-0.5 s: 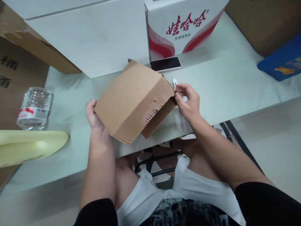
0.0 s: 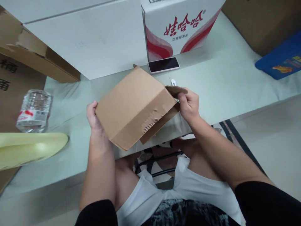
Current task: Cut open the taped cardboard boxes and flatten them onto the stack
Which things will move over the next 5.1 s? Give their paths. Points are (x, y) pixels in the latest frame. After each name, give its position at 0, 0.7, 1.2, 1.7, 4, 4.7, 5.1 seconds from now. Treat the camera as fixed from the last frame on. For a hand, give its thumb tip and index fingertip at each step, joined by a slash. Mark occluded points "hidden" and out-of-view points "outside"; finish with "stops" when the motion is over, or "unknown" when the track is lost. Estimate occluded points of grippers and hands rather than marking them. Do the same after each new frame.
small brown cardboard box: (135, 107) (144, 99) (139, 110) (134, 122) hidden (223, 30) (219, 35)
right hand: (179, 91)/(172, 94) (147, 127)/(146, 120) (161, 115)/(163, 118) (174, 106)/(169, 104) unknown

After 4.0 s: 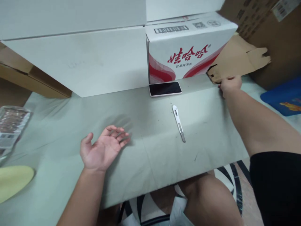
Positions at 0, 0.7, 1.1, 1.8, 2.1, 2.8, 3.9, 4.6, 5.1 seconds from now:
small brown cardboard box: (35, 80) (35, 80) (35, 80) (27, 73) (27, 77) (82, 174) (121, 136) (122, 145) (100, 135)
left hand: (93, 133)/(112, 131) (90, 133)/(110, 131) (48, 147)/(82, 138) (1, 174)/(13, 169) outside outside/(23, 152) (48, 143)/(67, 139) (86, 141)/(96, 129) unknown

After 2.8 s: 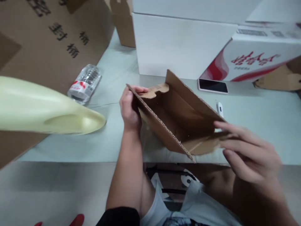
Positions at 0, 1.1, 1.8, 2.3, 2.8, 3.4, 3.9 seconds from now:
small brown cardboard box: (176, 119) (194, 105) (190, 113) (187, 98) (199, 103) (194, 105) (189, 105)
left hand: (127, 88)/(142, 92) (164, 90)/(161, 94) (178, 99)/(178, 94) unknown
right hand: (220, 144)/(215, 149) (245, 126)/(234, 109) (226, 137)/(213, 125) (245, 136)/(218, 109) (228, 131)/(216, 113) (225, 127)/(210, 121) (219, 118)/(220, 118)

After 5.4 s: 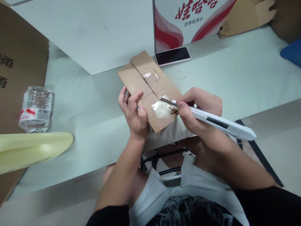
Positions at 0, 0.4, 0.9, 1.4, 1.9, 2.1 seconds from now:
white utility knife: (212, 120) (205, 118) (208, 115) (207, 120) (216, 124) (214, 119)
left hand: (142, 109)/(142, 95) (141, 108)/(142, 95) (140, 108)/(140, 94) (137, 104)/(137, 92) (141, 105)/(137, 92) (168, 130)/(148, 93)
right hand: (177, 102)/(178, 113) (175, 105)/(177, 113) (175, 104)/(180, 112) (171, 112)/(177, 115) (180, 111)/(186, 119) (182, 104)/(183, 114)

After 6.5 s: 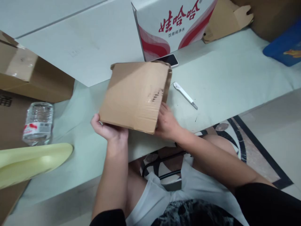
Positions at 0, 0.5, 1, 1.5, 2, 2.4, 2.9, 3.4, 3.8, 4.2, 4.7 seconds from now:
small brown cardboard box: (135, 97) (121, 113) (128, 128) (200, 59) outside outside outside (223, 16) (221, 15) (218, 20) (218, 20)
left hand: (94, 115)/(106, 109) (75, 123)/(88, 121) (64, 121)/(76, 116) (71, 113)/(90, 107) (87, 110)/(101, 107) (100, 106)/(113, 106) (101, 108)/(115, 109) (101, 109)/(114, 109) (101, 107)/(114, 108) (98, 110)/(112, 109) (81, 113)/(96, 108)
right hand: (144, 126)/(143, 112) (160, 118)/(164, 123) (166, 109)/(166, 109) unknown

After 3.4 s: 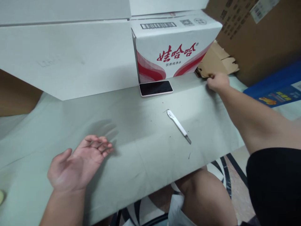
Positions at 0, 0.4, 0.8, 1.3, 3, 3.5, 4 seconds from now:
small brown cardboard box: (18, 95) (18, 95) (18, 95) (18, 95) (29, 225) (77, 188) (94, 168)
left hand: (70, 147)/(92, 142) (70, 147)/(92, 142) (62, 153)/(88, 144) (23, 168)/(61, 147) outside (2, 160)/(33, 147) unknown
right hand: (209, 80)/(209, 75) (207, 82)/(208, 76) (206, 82)/(207, 75) (200, 79)/(201, 82) (133, 197)/(140, 184) (170, 222)/(151, 197) (160, 182)/(148, 146)

